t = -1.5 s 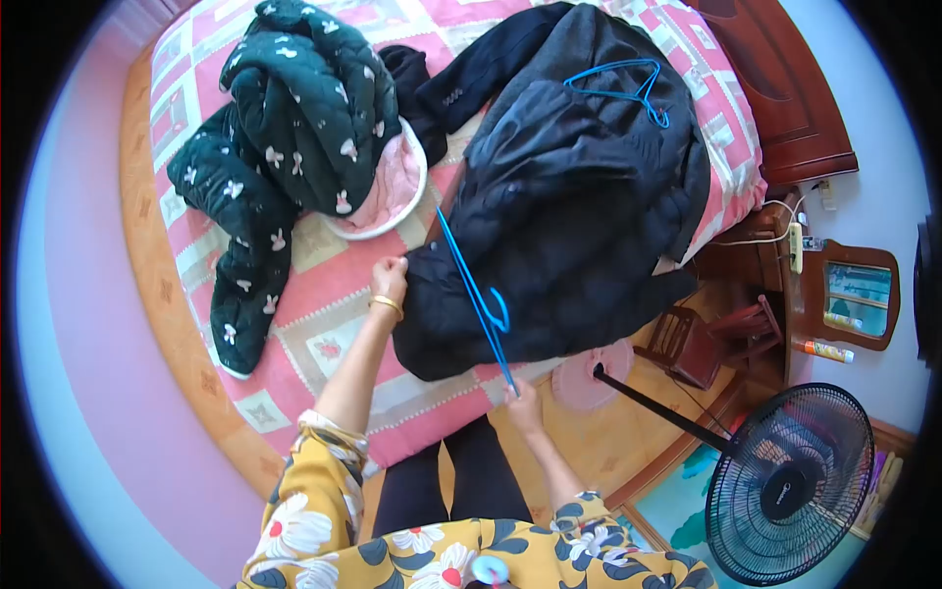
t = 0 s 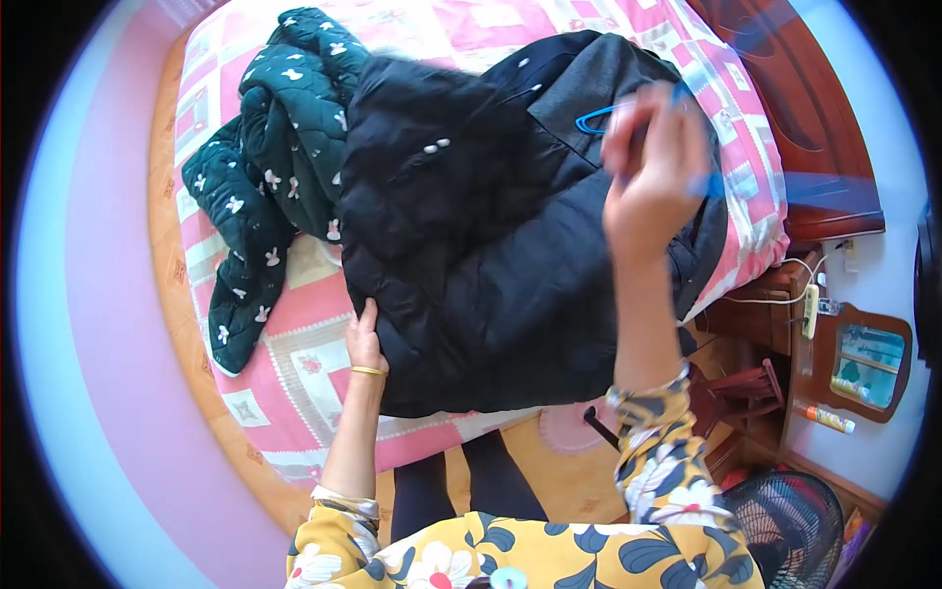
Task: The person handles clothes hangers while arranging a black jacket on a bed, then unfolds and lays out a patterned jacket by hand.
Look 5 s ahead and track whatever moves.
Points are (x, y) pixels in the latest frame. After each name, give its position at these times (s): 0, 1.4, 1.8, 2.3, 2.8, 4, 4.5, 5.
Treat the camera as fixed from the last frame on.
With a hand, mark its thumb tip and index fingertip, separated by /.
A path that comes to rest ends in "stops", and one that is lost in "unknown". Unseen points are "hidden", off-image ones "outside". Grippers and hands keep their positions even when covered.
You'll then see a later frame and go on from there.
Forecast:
blue wire clothes hanger: (721, 169) (568, 362) (485, 421) (366, 369) (452, 364) (410, 494) (386, 469) (435, 362)
black puffer jacket: (493, 265) (474, 301) (459, 315) (455, 335) (457, 349) (460, 361) (456, 364) (416, 421)
left hand: (379, 299)/(388, 291) (374, 277)/(360, 275) (341, 337)/(357, 343) (328, 354)/(340, 358) (381, 411)/(379, 402) (376, 451)/(378, 448) (376, 454)/(377, 453) (325, 416)/(323, 403)
right hand: (646, 119)/(620, 132) (460, 367)/(445, 374) (424, 421)/(418, 426) (419, 440)/(416, 445) (489, 449)/(485, 452) (462, 501)/(459, 500) (455, 501)/(453, 501) (468, 433)/(465, 437)

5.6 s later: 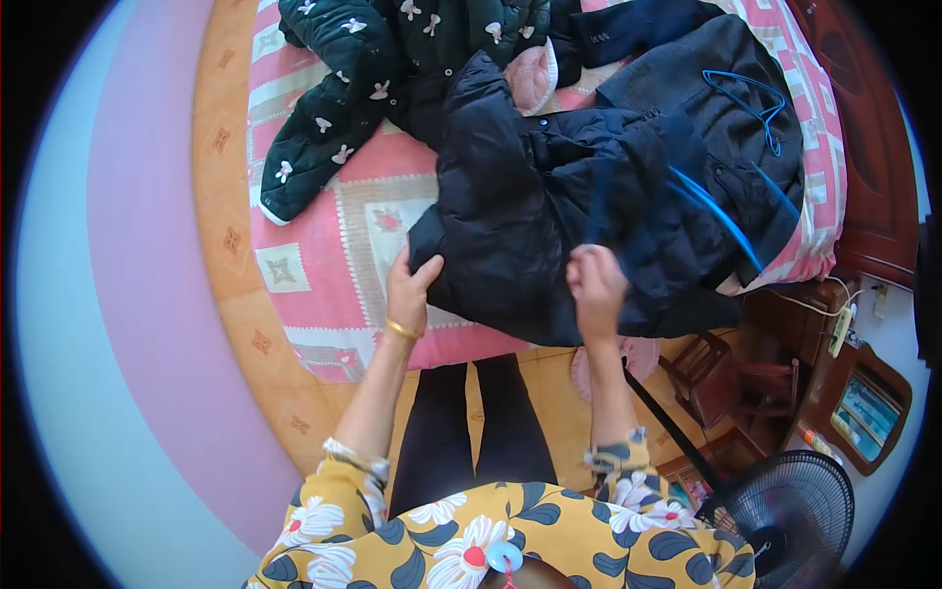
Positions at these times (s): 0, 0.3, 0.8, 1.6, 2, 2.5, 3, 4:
blue wire clothes hanger: (677, 199) (488, 264) (444, 324) (458, 348) (443, 350) (480, 298) (585, 233) (771, 325)
black puffer jacket: (567, 221) (574, 220) (552, 235) (546, 248) (541, 241) (562, 247) (557, 243) (542, 232)
left hand: (444, 260)/(440, 241) (438, 279)/(423, 271) (407, 332)/(403, 324) (407, 352)/(411, 348) (402, 357)/(402, 349) (395, 357)/(398, 356) (308, 311)/(313, 302) (466, 335)/(473, 287)
right hand: (590, 259)/(578, 268) (550, 340)/(546, 343) (531, 370)/(527, 369) (508, 408)/(506, 409) (508, 402)/(506, 401) (550, 349)/(543, 347) (585, 319)/(578, 323) (634, 281)/(620, 280)

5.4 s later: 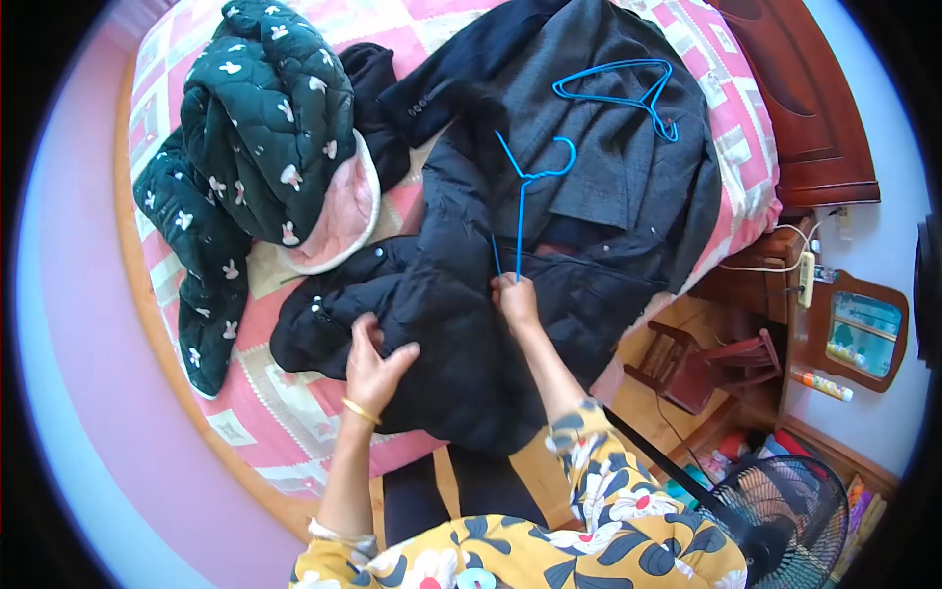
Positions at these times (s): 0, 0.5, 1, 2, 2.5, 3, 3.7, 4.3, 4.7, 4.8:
blue wire clothes hanger: (518, 199) (497, 194) (500, 271) (434, 368) (512, 345) (462, 333) (576, 198) (556, 178) stops
black puffer jacket: (464, 324) (433, 318) (425, 333) (421, 341) (429, 333) (457, 354) (403, 406) (194, 432) hidden hidden
left hand: (410, 341)/(375, 309) (384, 364)/(385, 350) (392, 363)/(393, 352) (373, 391)/(376, 385) (383, 404)/(385, 399) (383, 416)/(385, 408) (207, 459)/(207, 435) unknown
right hand: (509, 262)/(502, 272) (493, 290)/(484, 300) (469, 407)/(458, 415) (435, 473)/(430, 478) (463, 436)/(456, 442) (471, 451)/(462, 457) (613, 343)/(635, 334) (472, 466)/(475, 444) (517, 477)/(519, 462) (522, 498)/(525, 485)

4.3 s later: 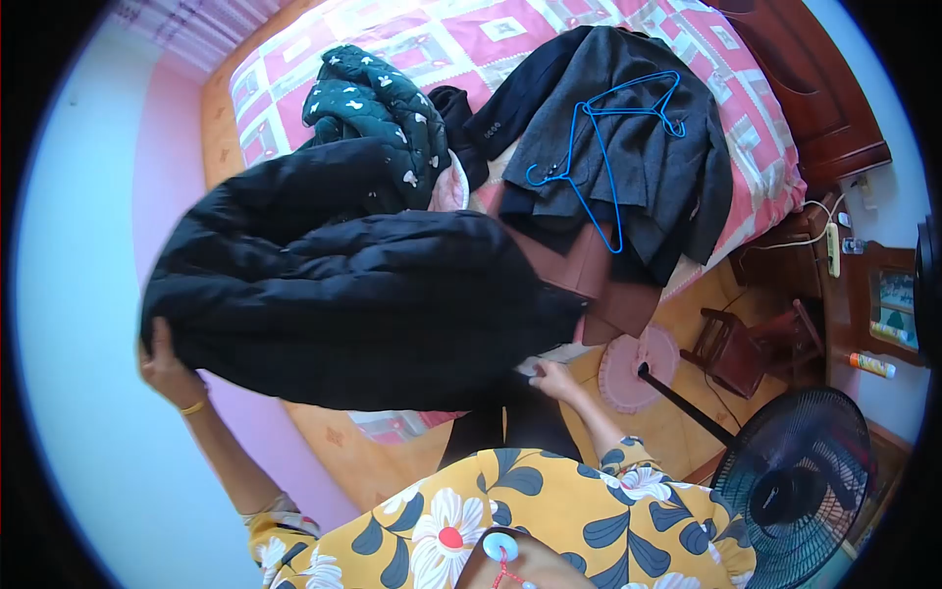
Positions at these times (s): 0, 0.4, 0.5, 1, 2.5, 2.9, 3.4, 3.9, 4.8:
black puffer jacket: (353, 302) (249, 272) (265, 259) (393, 273) hidden (366, 414) stops
green bunny-patterned quilted jacket: (412, 169) (412, 169) (412, 169) (412, 169) hidden (560, 215) (558, 213) (563, 205) (425, 255)
left hand: (168, 324)/(154, 310) (69, 275)/(41, 268) (89, 259)/(52, 252) (352, 372)/(341, 360) unknown
right hand: (535, 379)/(538, 365) (567, 386)/(570, 378) (572, 409)/(576, 402) (572, 430)/(571, 428) unknown

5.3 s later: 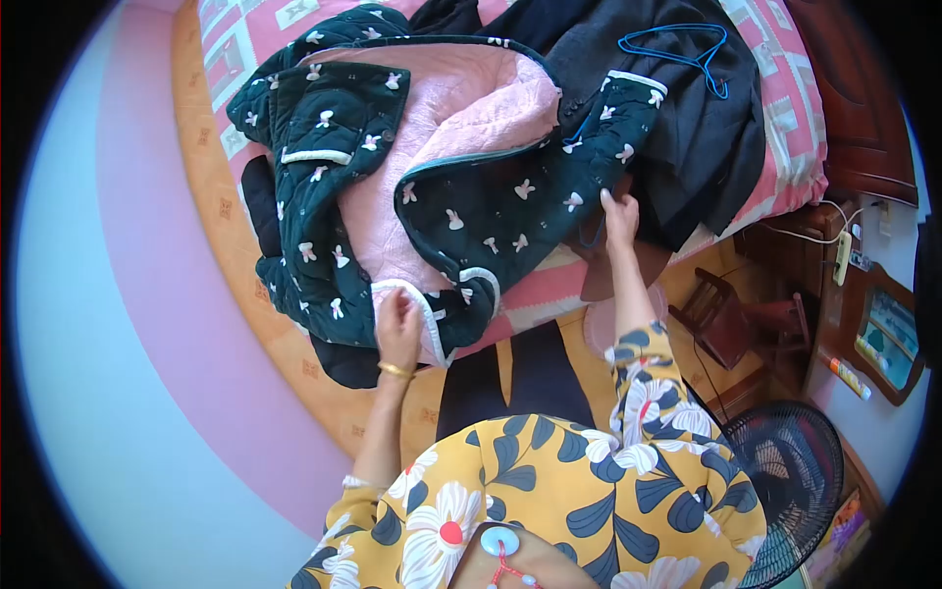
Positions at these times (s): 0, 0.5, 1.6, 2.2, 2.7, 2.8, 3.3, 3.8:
green bunny-patterned quilted jacket: (434, 191) (461, 200) (376, 175) (358, 193) (379, 211) (381, 208) (371, 214) (383, 214)
left hand: (417, 309)/(399, 290) (452, 292)/(451, 281) (400, 318)/(375, 304) (405, 324)/(400, 313) (401, 339)/(378, 319) (397, 339)/(378, 320) (346, 349)/(343, 346) (366, 321)/(352, 305)
right hand: (604, 193)/(616, 195) (712, 190)/(719, 177) (374, 152)/(374, 169) (317, 105)/(324, 88) (387, 156)/(401, 151) (389, 163)/(403, 153) (411, 364)/(418, 347) (460, 296)/(475, 274)

